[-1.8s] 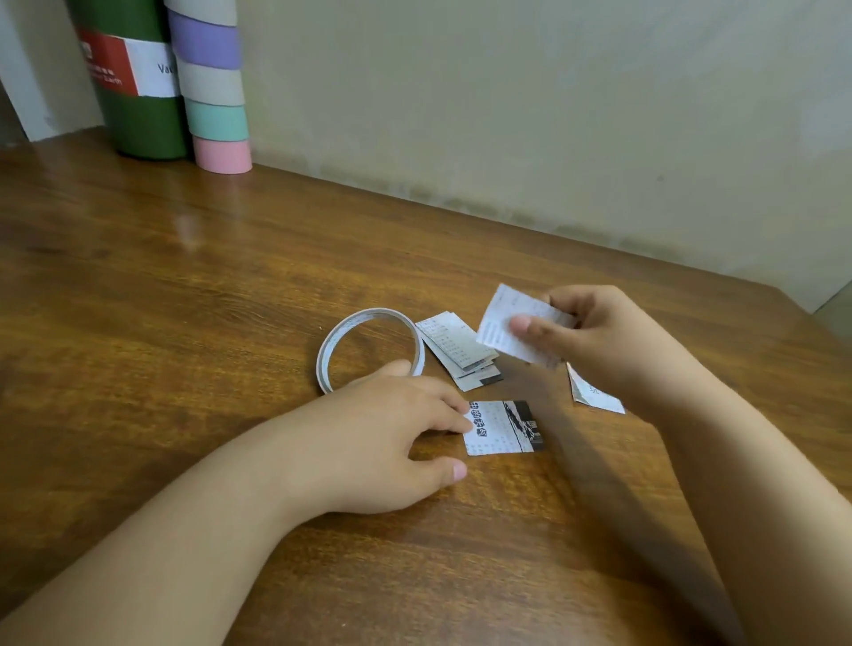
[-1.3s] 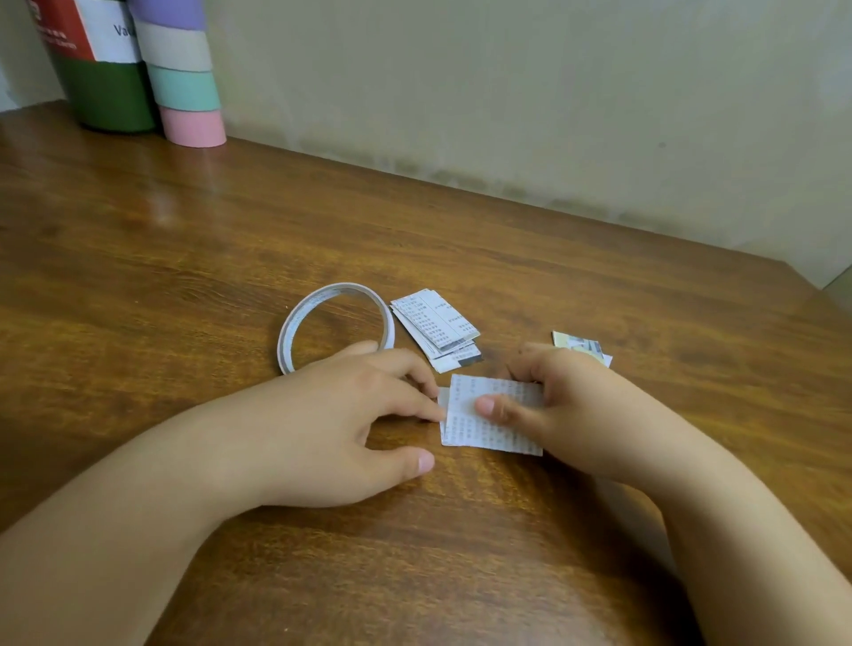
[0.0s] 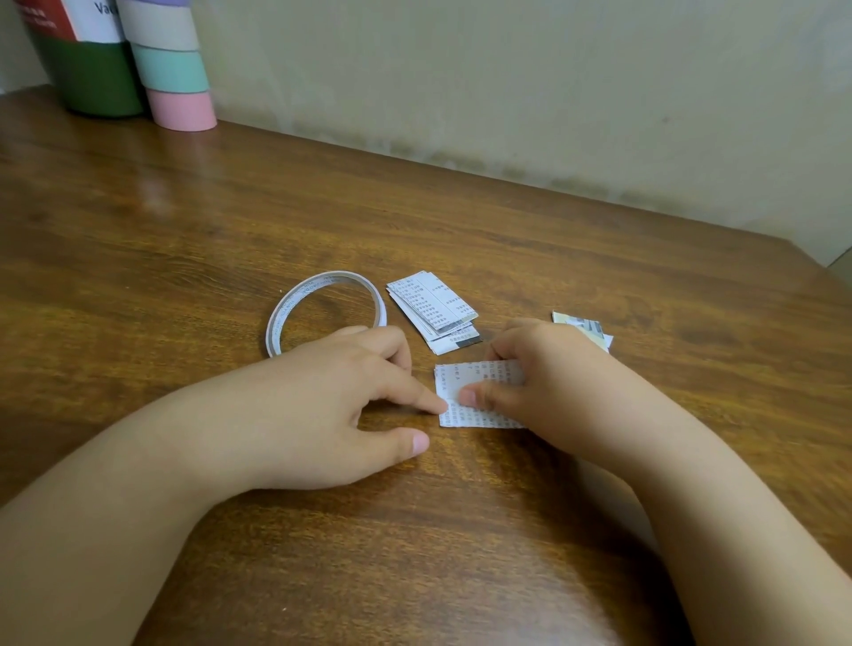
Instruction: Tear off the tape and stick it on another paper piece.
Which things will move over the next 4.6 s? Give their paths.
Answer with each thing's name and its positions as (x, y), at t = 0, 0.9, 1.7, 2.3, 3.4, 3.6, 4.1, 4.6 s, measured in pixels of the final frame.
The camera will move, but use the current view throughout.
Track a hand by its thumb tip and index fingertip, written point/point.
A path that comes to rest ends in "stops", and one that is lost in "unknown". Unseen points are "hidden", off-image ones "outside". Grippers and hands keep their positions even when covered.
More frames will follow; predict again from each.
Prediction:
left hand: (452, 430)/(476, 400) (437, 445)/(476, 412) (443, 449)/(473, 411) (443, 452)/(472, 411) (440, 444)/(475, 411) (437, 448)/(474, 413) (441, 442)/(473, 414) (441, 415)/(472, 404)
right hand: (449, 386)/(478, 380) (474, 369)/(503, 376) (478, 373)/(496, 376) (478, 375)/(498, 380) (475, 374)/(496, 378) (475, 374)/(496, 377) (476, 375)/(496, 380) (488, 368)/(506, 380)

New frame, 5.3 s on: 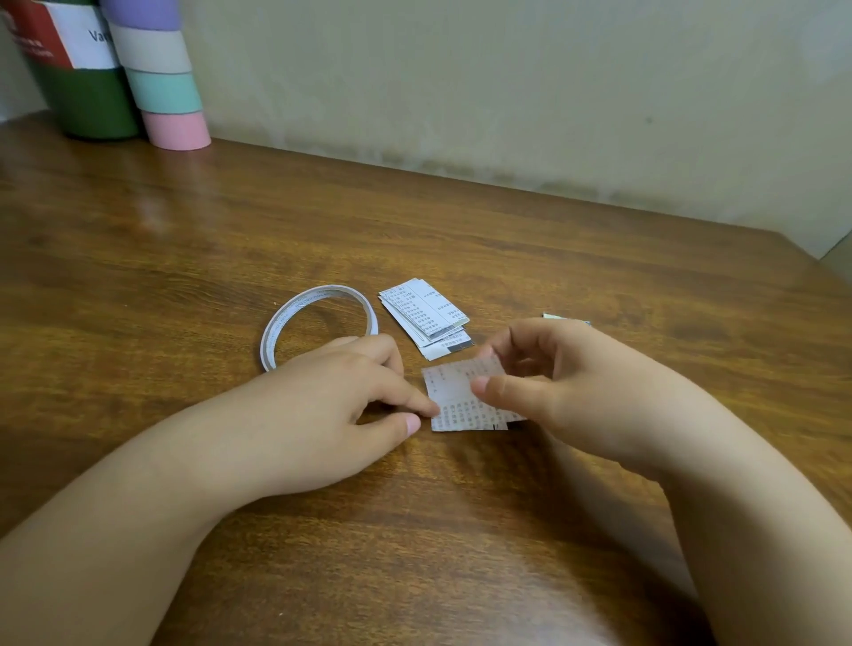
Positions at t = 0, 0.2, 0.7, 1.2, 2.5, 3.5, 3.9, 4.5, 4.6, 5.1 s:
white paper piece with small text: (470, 393) (474, 401) (476, 389) (456, 328) hidden hidden hidden hidden hidden hidden
paper piece with yellow and gray picture: (497, 426) hidden hidden hidden (429, 287) (432, 295) (433, 303) (456, 411) stops
left hand: (432, 410)/(462, 405) (430, 412)/(461, 405) (433, 408)/(464, 403) (438, 307)/(415, 318) (420, 289)/(409, 311) (399, 277)/(398, 309) (415, 288)/(395, 317) (455, 414)/(457, 369) stops
right hand: (463, 381)/(474, 380) (486, 379)/(496, 361) (472, 379)/(485, 319) (461, 333)/(489, 227) (535, 225)/(473, 279) (469, 284)/(481, 351) (462, 290)/(473, 345) (433, 393)/(474, 365) (412, 403)/(459, 376) (421, 401)/(468, 374)

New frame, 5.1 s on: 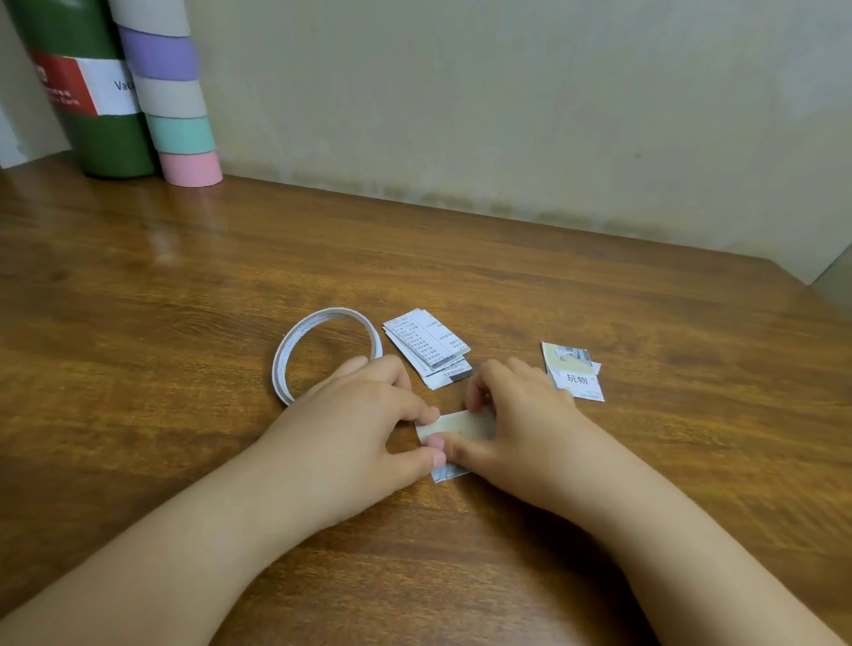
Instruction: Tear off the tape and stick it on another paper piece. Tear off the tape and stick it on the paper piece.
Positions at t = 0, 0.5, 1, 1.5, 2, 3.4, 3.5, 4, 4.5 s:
white tape roll: (326, 357) (326, 357) (326, 357) (326, 357) (326, 357) (418, 368) (420, 359) (437, 346) (410, 330)
paper piece with yellow and gray picture: (461, 441) (462, 442) (465, 445) (467, 444) (469, 443) (569, 355) stops
left hand: (458, 447)/(457, 398) (459, 447)/(458, 396) (457, 446)/(456, 394) (460, 446)/(460, 392) (459, 443)/(461, 385) (419, 379)/(448, 355) (419, 374)/(448, 323) (421, 357)/(425, 390) (436, 363)/(449, 379)
right hand: (424, 431)/(469, 403) (445, 416)/(490, 393) (462, 401)/(502, 384) (460, 399)/(498, 383) (466, 401)/(492, 379) (446, 365)/(433, 341) (452, 358)/(442, 341) (473, 339)/(462, 312) (443, 349)/(445, 330)

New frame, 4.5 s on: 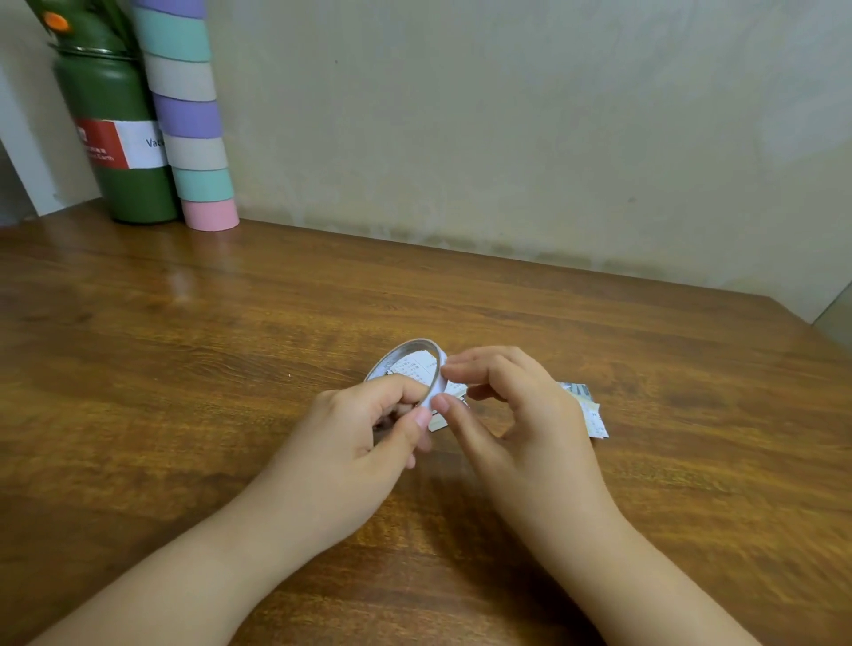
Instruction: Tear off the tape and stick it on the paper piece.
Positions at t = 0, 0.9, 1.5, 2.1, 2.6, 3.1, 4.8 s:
white tape roll: (406, 380) (453, 357) (432, 392) (418, 400) (409, 372) (357, 352) (376, 409)
small strip of double-sided tape: hidden hidden hidden hidden (510, 341) (497, 343) (387, 312)
left hand: (433, 408)/(445, 424) (473, 375)/(490, 404) (467, 392)/(451, 414) (463, 386)/(452, 415) (406, 326)/(409, 304) (337, 324)/(368, 310) (392, 357)/(406, 342)
right hand: (440, 394)/(441, 375) (482, 371)/(484, 357) (457, 393)/(460, 400) (462, 382)/(464, 397) (520, 352)/(499, 348) (515, 352)/(481, 347) (522, 384)/(468, 320)

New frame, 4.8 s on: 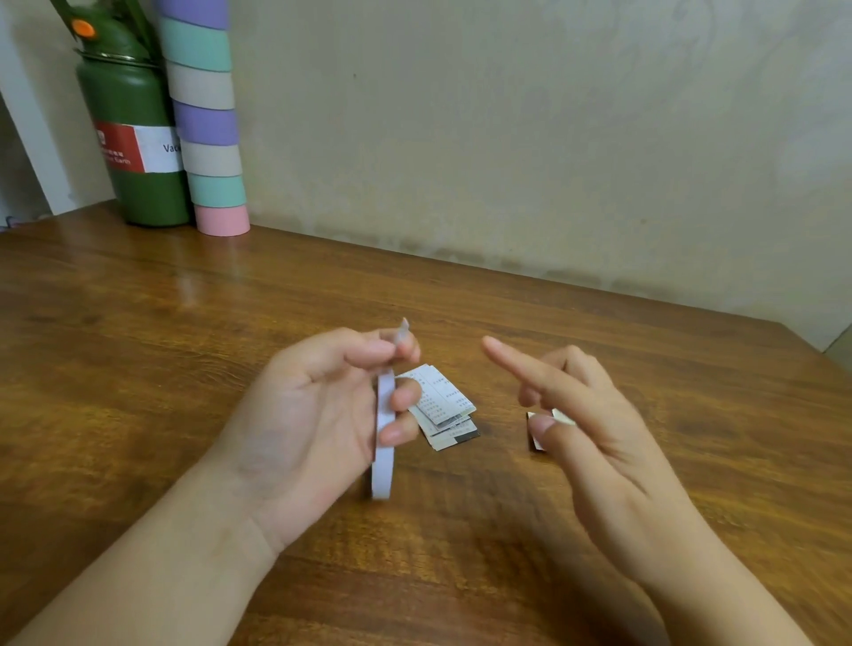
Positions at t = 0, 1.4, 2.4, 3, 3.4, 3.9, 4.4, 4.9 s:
white tape roll: (383, 429) (393, 402) (425, 429) (422, 448) (431, 433) (421, 420) (430, 432) (415, 418)
small strip of double-sided tape: (401, 332) (511, 390) (512, 387) (515, 383) (516, 385) stops
left hand: (404, 378)/(418, 363) (497, 477)/(546, 380) (499, 478)/(545, 398) (485, 459)/(541, 397) (496, 481)/(556, 396) (502, 489)/(557, 397) (493, 484)/(555, 403) (508, 497)/(562, 406)
right hand: (535, 410)/(482, 343) (501, 405)/(500, 412) (507, 405)/(502, 413) (520, 389)/(512, 411) (508, 397)/(511, 406) (505, 410)/(505, 415) (508, 403)/(509, 414) (501, 410)/(505, 415)

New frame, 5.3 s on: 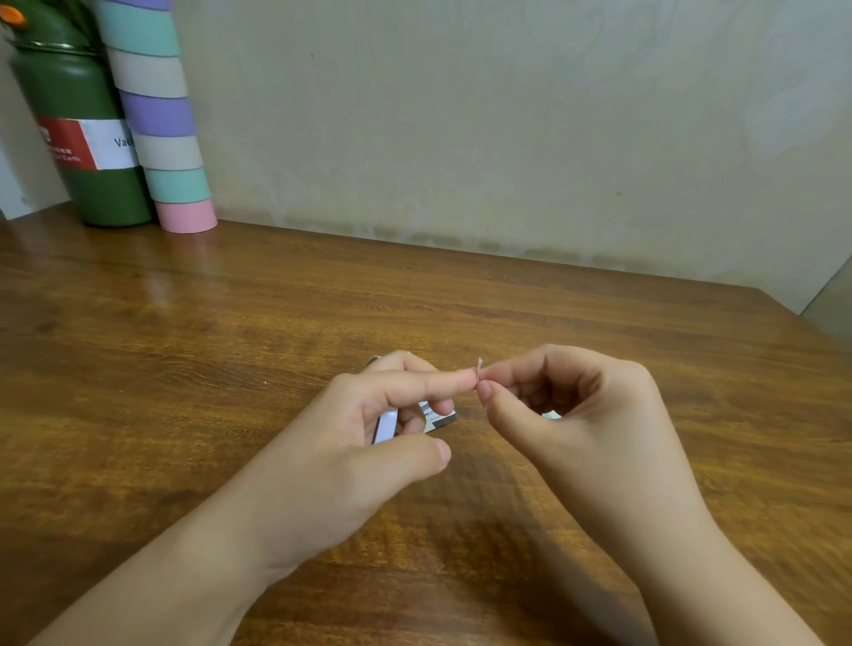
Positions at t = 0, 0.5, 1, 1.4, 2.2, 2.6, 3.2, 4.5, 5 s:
white tape roll: (385, 421) (385, 421) (382, 439) (382, 440) (349, 390) (326, 380) hidden (238, 383) (241, 380)
small strip of double-sided tape: (479, 370) (478, 371) (479, 368) (481, 370) (437, 360) (401, 358) (384, 348) (370, 339) (377, 343)
white tape backing scrap: hidden hidden hidden hidden (521, 345) (548, 378) hidden hidden hidden
white printed paper slip: hidden hidden hidden hidden (417, 387) (417, 387) (417, 387) (402, 374) (418, 453)
left hand: (455, 464)/(513, 382) (442, 452)/(506, 386) (443, 450)/(506, 384) (442, 452)/(506, 386) (418, 390)/(451, 371) (378, 373)/(410, 367) (362, 358)/(390, 362) (354, 341)/(380, 341) (357, 347)/(384, 346)
right hand: (471, 393)/(471, 401) (471, 391)/(471, 400) (460, 395)/(474, 395) (466, 392)/(479, 404) (531, 351)/(526, 371) (549, 383)/(552, 387) (552, 368)/(551, 358) (429, 380)/(427, 395) (451, 457)/(449, 456)

